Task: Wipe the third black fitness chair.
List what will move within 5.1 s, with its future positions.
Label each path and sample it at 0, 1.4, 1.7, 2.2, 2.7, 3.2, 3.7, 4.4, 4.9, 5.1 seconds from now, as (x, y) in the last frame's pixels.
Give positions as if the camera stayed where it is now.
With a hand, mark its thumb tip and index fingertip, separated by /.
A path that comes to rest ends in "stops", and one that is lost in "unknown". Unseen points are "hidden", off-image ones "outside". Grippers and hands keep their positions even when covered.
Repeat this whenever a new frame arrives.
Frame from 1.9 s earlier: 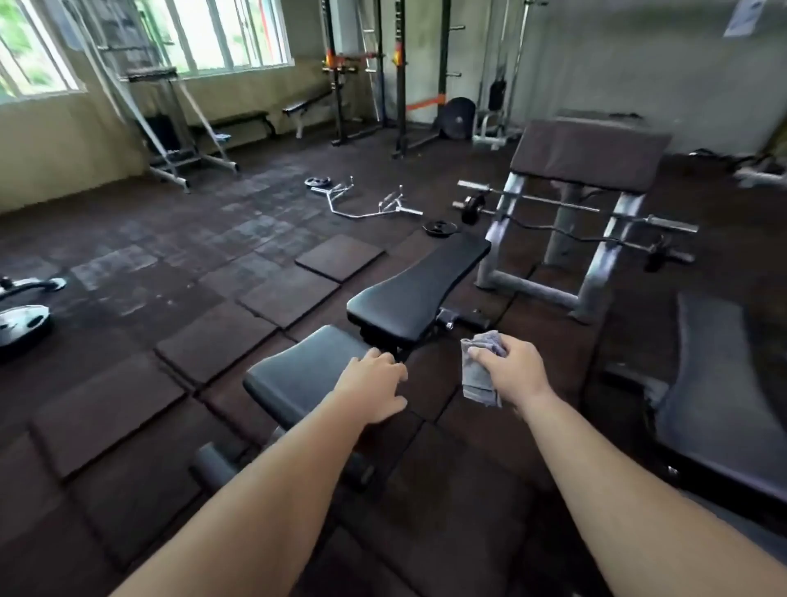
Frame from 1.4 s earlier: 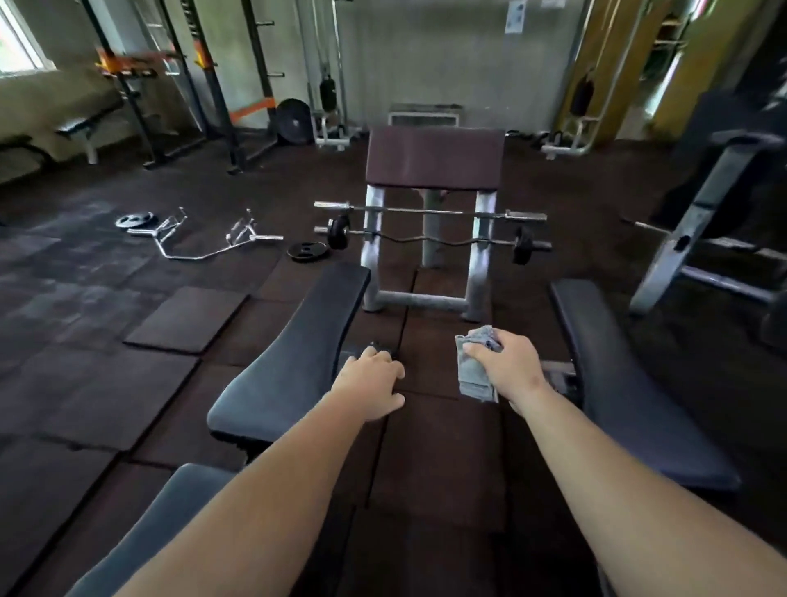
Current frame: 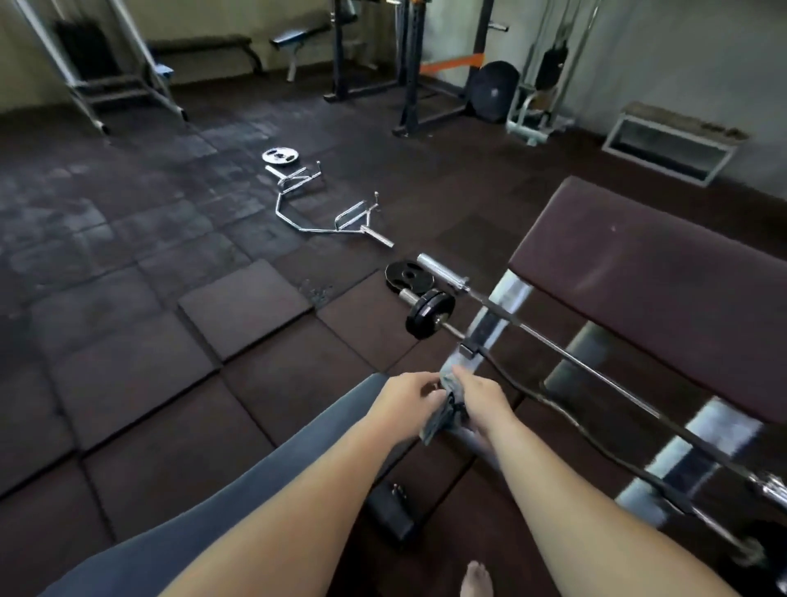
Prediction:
grey cleaning cloth: (445, 404) (368, 402) (359, 406) (354, 401) (389, 388) (384, 406) (380, 420) (319, 432) (319, 432) (331, 425)
left hand: (443, 392)/(445, 382) (345, 445)/(326, 428) (323, 454)/(301, 440) (322, 456)/(301, 439) (323, 456)/(301, 440) (322, 454)/(301, 439) (303, 484)/(282, 466) stops
right hand: (447, 369)/(441, 387) (356, 413)/(354, 389) (350, 415)/(344, 395) (347, 411)/(340, 390) (381, 394)/(384, 371) (368, 422)/(373, 395) (363, 441)/(370, 408) (302, 448)/(304, 421) (299, 451)/(304, 422) (317, 438)/(315, 413)

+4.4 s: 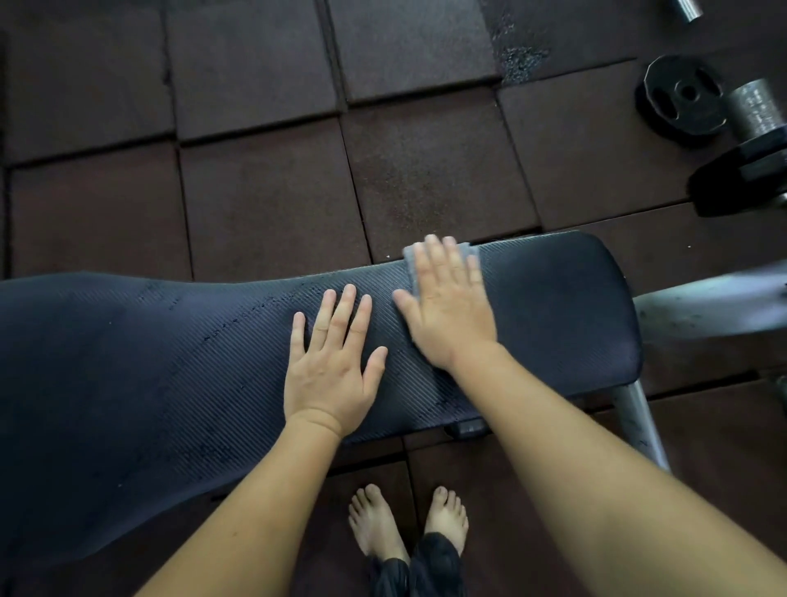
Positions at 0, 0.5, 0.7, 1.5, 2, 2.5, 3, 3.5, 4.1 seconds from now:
grey cleaning cloth: (440, 281) (440, 281) (466, 280) (422, 292) (357, 300) (350, 326) (340, 378) (394, 386) (274, 403)
left hand: (377, 347)/(359, 299) (379, 347)/(360, 299) (379, 346)/(359, 297) (264, 348)/(247, 300) (260, 347)/(245, 300) (262, 346)/(246, 298) (246, 389)/(238, 336) (245, 401)/(235, 349) (156, 399)/(150, 346)
right hand: (402, 291)/(424, 246) (395, 293)/(424, 249) (434, 292)/(448, 244) (375, 285)/(414, 248) (304, 298)/(347, 259) (302, 330)/(343, 283) (292, 384)/(335, 330) (337, 392)/(386, 341) (236, 419)/(261, 364)

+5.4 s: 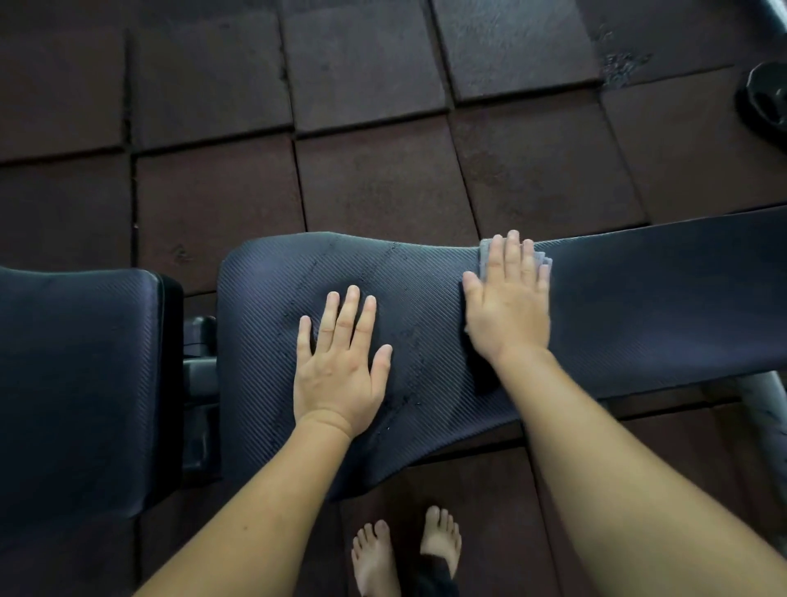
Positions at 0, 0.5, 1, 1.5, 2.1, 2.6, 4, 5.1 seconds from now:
grey cleaning cloth: (510, 279) (475, 300) (458, 359) (417, 381) (391, 298) (364, 306) (245, 305) (255, 331)
left hand: (381, 346)/(362, 299) (383, 344)/(362, 298) (319, 379)/(310, 330) (319, 381)/(308, 332) (318, 381)/(308, 333) (233, 356)/(224, 307) (144, 365)/(138, 320) (141, 365)/(137, 320)
right hand: (474, 273)/(503, 240) (439, 300)/(464, 256) (414, 367)/(447, 319) (375, 394)/(407, 341) (363, 297)/(381, 252) (334, 297)/(354, 256) (215, 316)/(218, 272) (227, 337)/(239, 288)

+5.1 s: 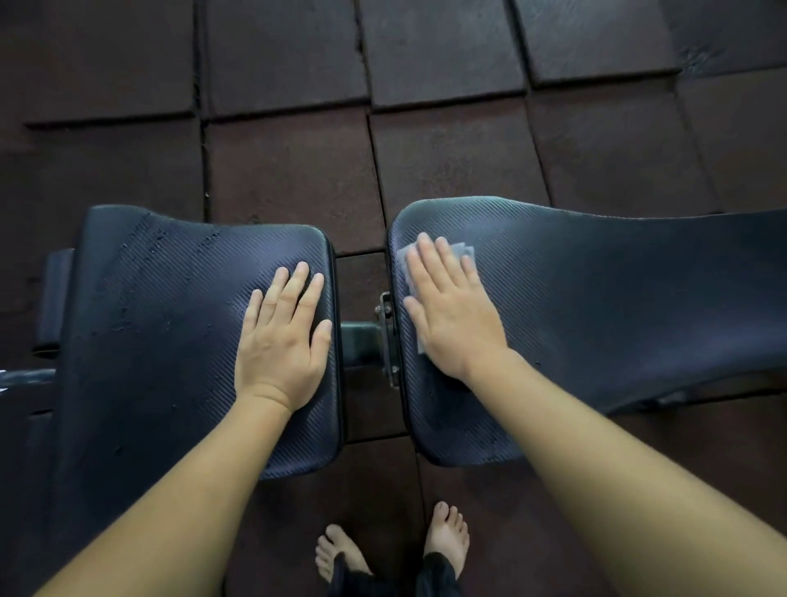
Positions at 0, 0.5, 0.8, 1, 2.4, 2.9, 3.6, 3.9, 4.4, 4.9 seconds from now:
grey cleaning cloth: (438, 291) (438, 340) (441, 333) (508, 362) (539, 412) (494, 338) (451, 377) (320, 371) (284, 295) (278, 269)
left hand: (321, 320)/(310, 276) (323, 323)/(311, 279) (329, 355)/(314, 306) (330, 355)/(315, 307) (337, 360)/(316, 307) (337, 360)/(316, 307) (332, 363)/(318, 309) (226, 374)/(221, 318) (163, 379)/(154, 327) (163, 379)/(154, 328)
right hand: (413, 295)/(418, 247) (415, 342)/(429, 295) (411, 333)/(443, 293) (484, 353)/(512, 313) (521, 400)/(561, 370) (461, 330)/(498, 292) (426, 383)/(444, 337) (309, 372)/(328, 322) (249, 305)/(278, 258) (241, 275)/(273, 233)

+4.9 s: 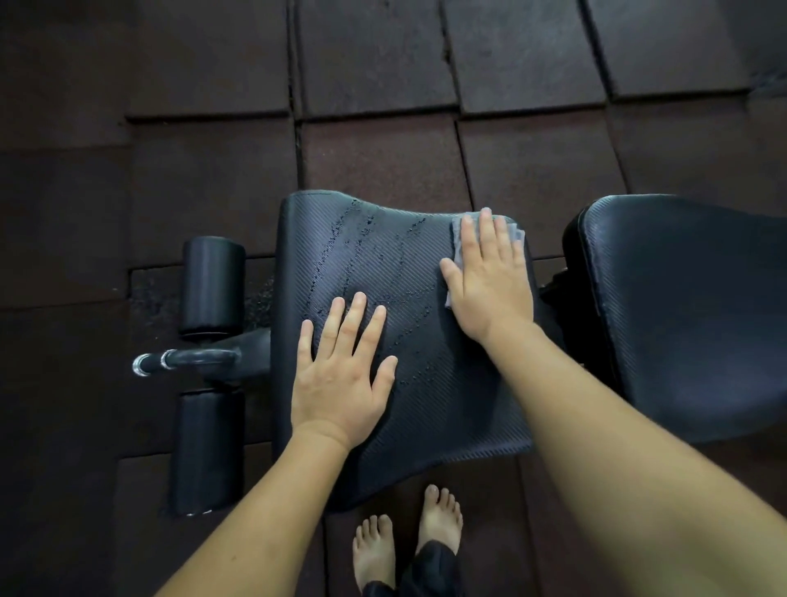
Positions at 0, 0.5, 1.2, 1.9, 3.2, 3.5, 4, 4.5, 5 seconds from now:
grey cleaning cloth: (483, 256) (454, 250) (414, 320) (364, 235) (299, 381) (296, 373) (301, 452) (324, 415) (339, 405)
left hand: (386, 357)/(372, 308) (386, 357)/(372, 308) (292, 313)/(282, 270) (274, 376)/(269, 291) (269, 436)/(266, 329) (268, 465)/(265, 356) (270, 483)/(265, 376) stops
right hand: (450, 260)/(474, 222) (416, 255)/(444, 213) (374, 329)/(405, 278) (322, 246)/(349, 199) (299, 415)/(274, 386) (280, 416)/(265, 380) (290, 497)/(267, 454) (297, 436)/(312, 374) (293, 424)/(326, 367)

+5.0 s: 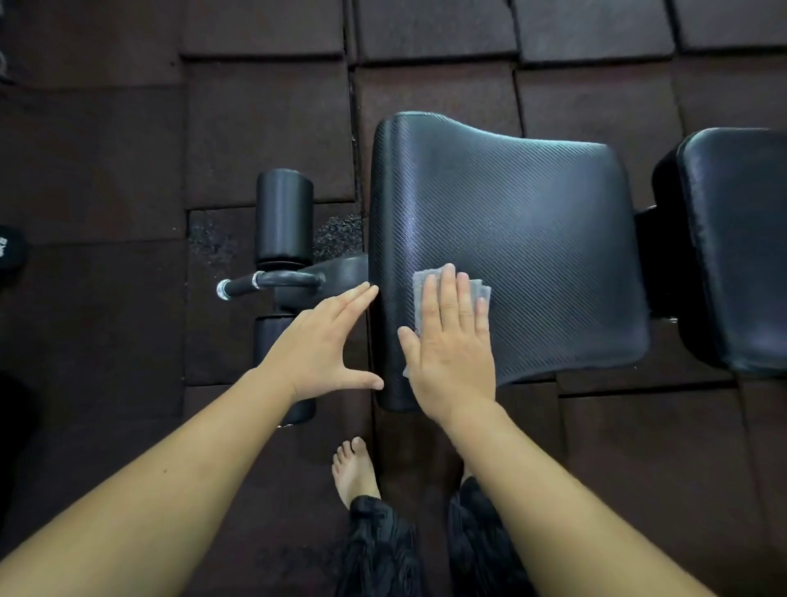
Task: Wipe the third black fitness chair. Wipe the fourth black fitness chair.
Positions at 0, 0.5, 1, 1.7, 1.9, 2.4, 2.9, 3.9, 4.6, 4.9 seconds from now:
grey cleaning cloth: (448, 314) (420, 335) (516, 291) (483, 235) (478, 190) (439, 291) (449, 293) hidden hidden hidden
left hand: (385, 386)/(374, 284) (381, 378)/(373, 284) (385, 379)/(372, 276) (387, 374)/(373, 270) (387, 373)/(372, 268) (401, 335)/(374, 275) (452, 310)/(422, 294) unknown
right hand: (405, 329)/(434, 280) (380, 354)/(407, 304) (478, 295)/(516, 256) (451, 242)/(478, 200) (451, 192)/(472, 152) (439, 266)/(451, 211) (463, 272)/(478, 258) unknown

